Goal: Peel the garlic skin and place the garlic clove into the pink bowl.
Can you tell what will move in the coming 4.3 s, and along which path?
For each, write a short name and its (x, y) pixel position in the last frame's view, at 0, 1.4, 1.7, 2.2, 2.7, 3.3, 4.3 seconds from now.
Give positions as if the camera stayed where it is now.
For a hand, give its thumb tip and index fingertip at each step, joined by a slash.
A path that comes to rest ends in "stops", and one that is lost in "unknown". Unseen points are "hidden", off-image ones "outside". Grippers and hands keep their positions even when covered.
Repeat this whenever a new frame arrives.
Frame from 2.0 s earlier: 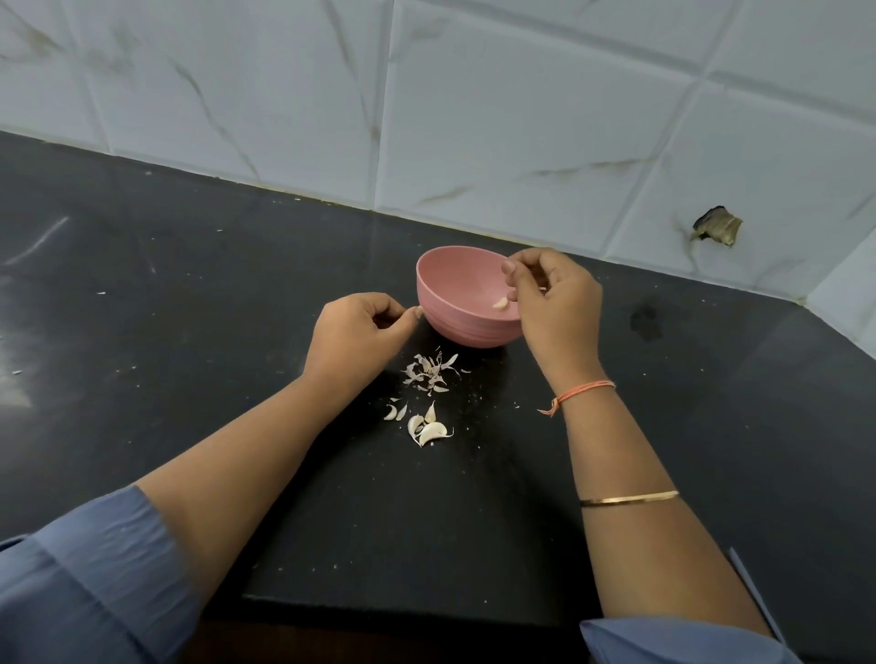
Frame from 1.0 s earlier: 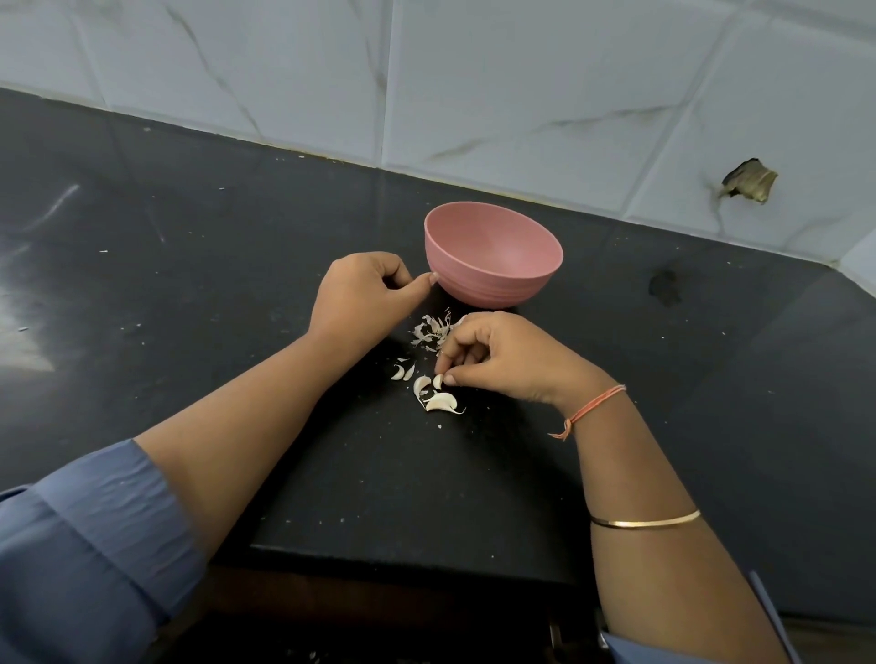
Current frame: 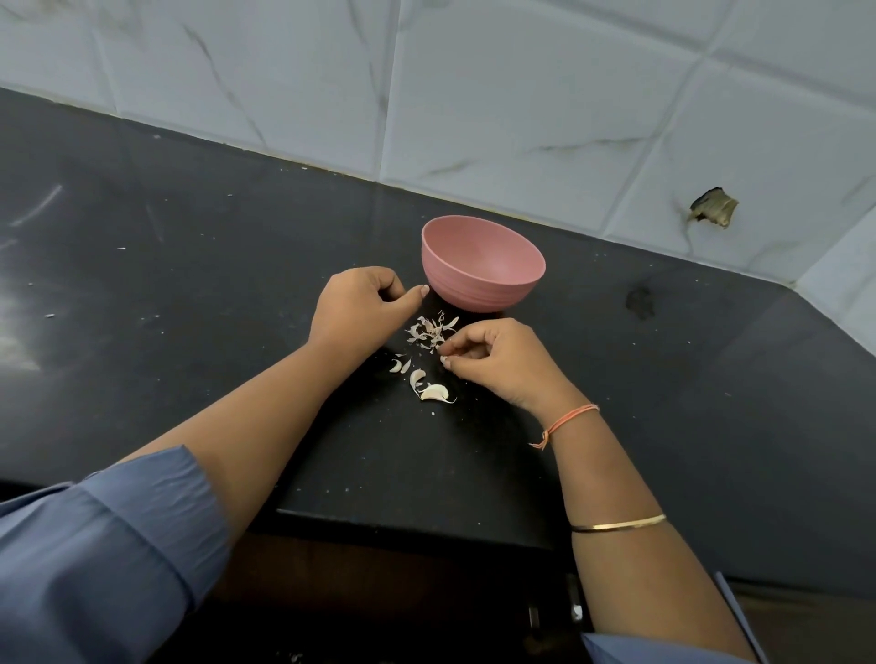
small garlic clove: (445, 359) (447, 311) (446, 305) stops
left hand: (422, 283)/(399, 311) (435, 312)/(450, 306) (439, 309)/(452, 301) (439, 308)/(450, 298) (428, 308)/(439, 310) (423, 307)/(429, 313) (437, 302)/(440, 303)
right hand: (443, 363)/(436, 354) (455, 316)/(445, 304) (453, 312)/(449, 304) (449, 311)/(446, 305) (445, 315)/(441, 308) (446, 307)/(439, 297) (447, 308)/(440, 296)

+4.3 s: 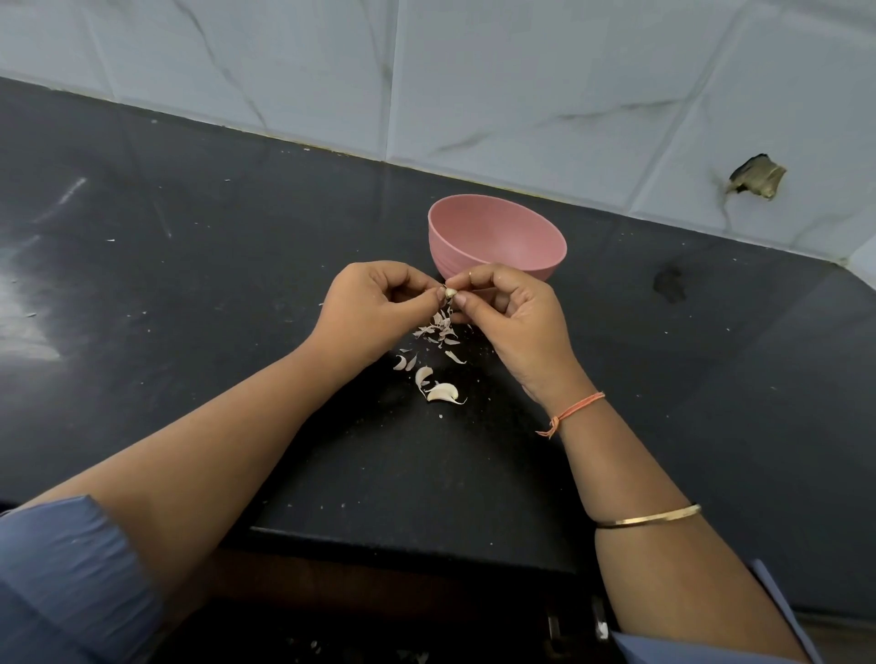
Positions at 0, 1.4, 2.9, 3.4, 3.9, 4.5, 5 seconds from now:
left hand: (444, 293)/(447, 293) (445, 297)/(454, 291) (434, 299)/(446, 304) (414, 282)/(415, 303) (448, 302)/(458, 289) (441, 309)/(451, 316) (444, 310)/(448, 317)

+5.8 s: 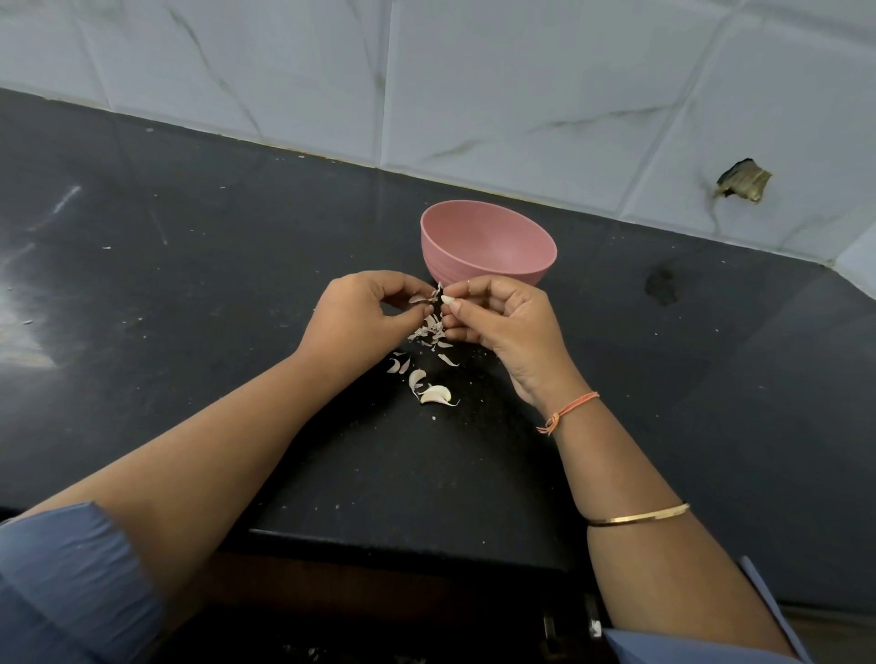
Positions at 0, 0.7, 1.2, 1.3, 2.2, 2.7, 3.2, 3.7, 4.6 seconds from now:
small garlic clove: (448, 300) (444, 304) (442, 305) (442, 305) (456, 299) (449, 302) (504, 238) hidden hidden
pinkish garlic clove: (416, 378) (416, 378) (416, 378) (416, 378) (416, 378) (416, 378) (416, 378) (416, 378) (442, 317)
left hand: (429, 304)/(440, 295) (443, 304)/(450, 310) (437, 309)/(451, 311) (437, 309)/(451, 312) (431, 289)/(416, 317) (441, 307)/(449, 308) (413, 281)/(419, 287) (419, 282)/(421, 279) (433, 282)/(433, 291)
right hand: (450, 307)/(446, 296) (444, 312)/(439, 295) (441, 315)/(438, 294) (440, 317)/(437, 296) (452, 305)/(448, 293) (447, 309)/(450, 296) (508, 243)/(510, 236) (492, 257)/(478, 247) (439, 323)/(443, 317)

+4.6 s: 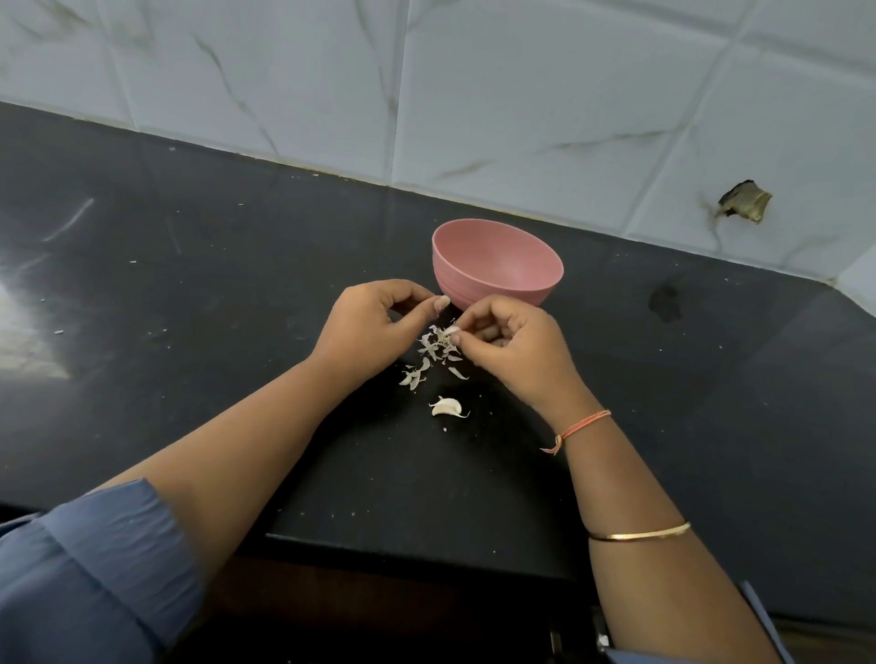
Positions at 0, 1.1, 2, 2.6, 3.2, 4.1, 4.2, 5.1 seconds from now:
pinkish garlic clove: (453, 331) (472, 321) (464, 324) (460, 324) (454, 327) (467, 306) (467, 307) (453, 325)
left hand: (445, 298)/(444, 306) (415, 293)/(423, 307) (443, 319)/(459, 309) (452, 324)/(463, 319) (442, 326)/(449, 331) (436, 307)/(433, 326) (445, 310)/(437, 327) (443, 324)/(450, 325)
right hand: (450, 338)/(455, 331) (468, 326)/(472, 316) (470, 322)/(459, 317) (465, 324)/(460, 319) (460, 329)/(453, 323) (471, 315)/(464, 300) (471, 314)/(464, 302) (461, 329)/(451, 318)

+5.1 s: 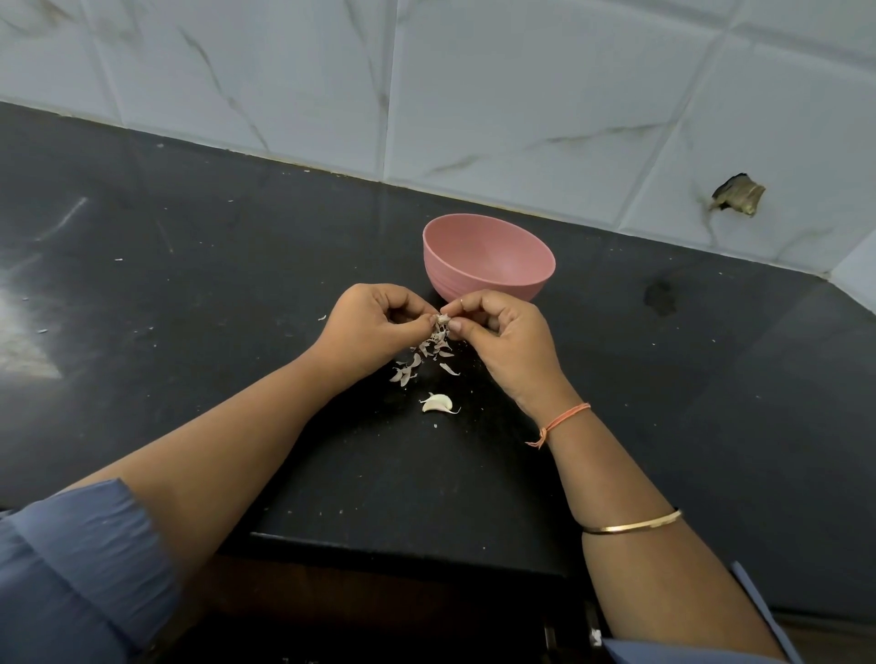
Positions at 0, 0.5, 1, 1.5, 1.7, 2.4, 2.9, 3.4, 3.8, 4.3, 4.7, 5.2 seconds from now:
pinkish garlic clove: (443, 320) (443, 314) (445, 305) (457, 300) (450, 306) (441, 313) (457, 304) (447, 314) (450, 307) (453, 306) (450, 315) (445, 312)
left hand: (433, 319)/(440, 320) (434, 316)/(441, 318) (430, 318)/(437, 321) (438, 307)/(440, 302) (440, 308)/(446, 301) (431, 313)/(441, 316) (441, 314)/(447, 313) (440, 312)/(448, 311) (428, 309)/(433, 310) (440, 312)/(443, 304) stops
right hand: (451, 324)/(441, 313) (443, 327)/(448, 308) (449, 315)/(455, 287) (456, 310)/(457, 298) (452, 314)/(452, 305) (445, 322)/(444, 312) (456, 311)/(451, 297) (440, 324)/(445, 313) (443, 318)/(450, 302) (446, 320)/(456, 304) (444, 318)/(455, 315) (437, 318)/(451, 313)

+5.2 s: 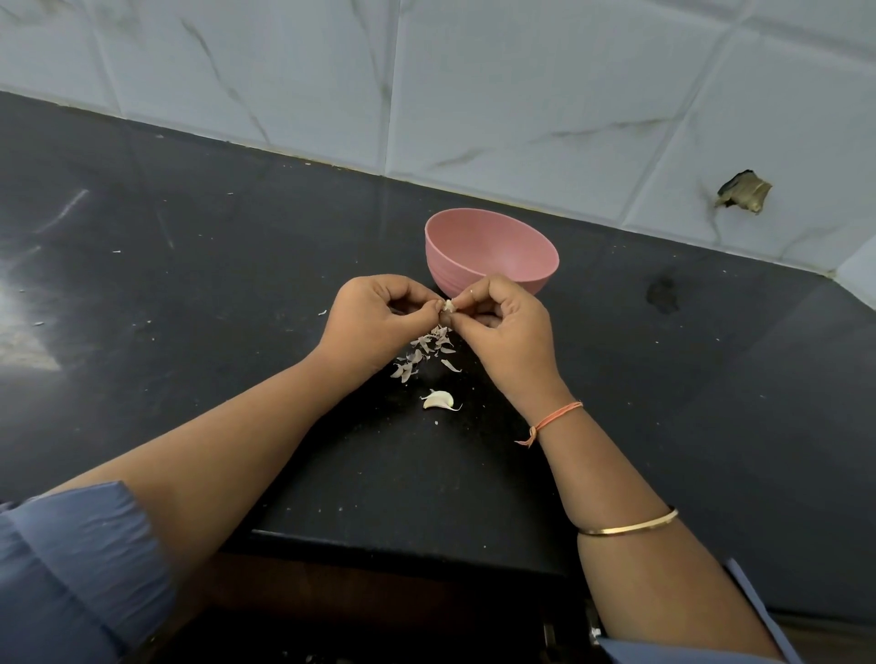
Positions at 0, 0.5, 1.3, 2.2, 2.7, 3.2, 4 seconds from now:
pinkish garlic clove: (448, 308) (454, 297) (448, 309) (465, 291) (451, 299) (442, 310) (445, 325)
left hand: (438, 306)/(447, 306) (438, 297)/(447, 291) (440, 308)/(447, 305) (442, 298)/(435, 309) (443, 304)/(451, 306) (433, 309)/(447, 306) (436, 326)/(448, 329)
right hand: (439, 314)/(453, 309) (452, 310)/(452, 294) (449, 318)/(447, 306) (463, 295)/(466, 275) (450, 311)/(452, 295) (444, 318)/(447, 307) (443, 329)/(447, 321)

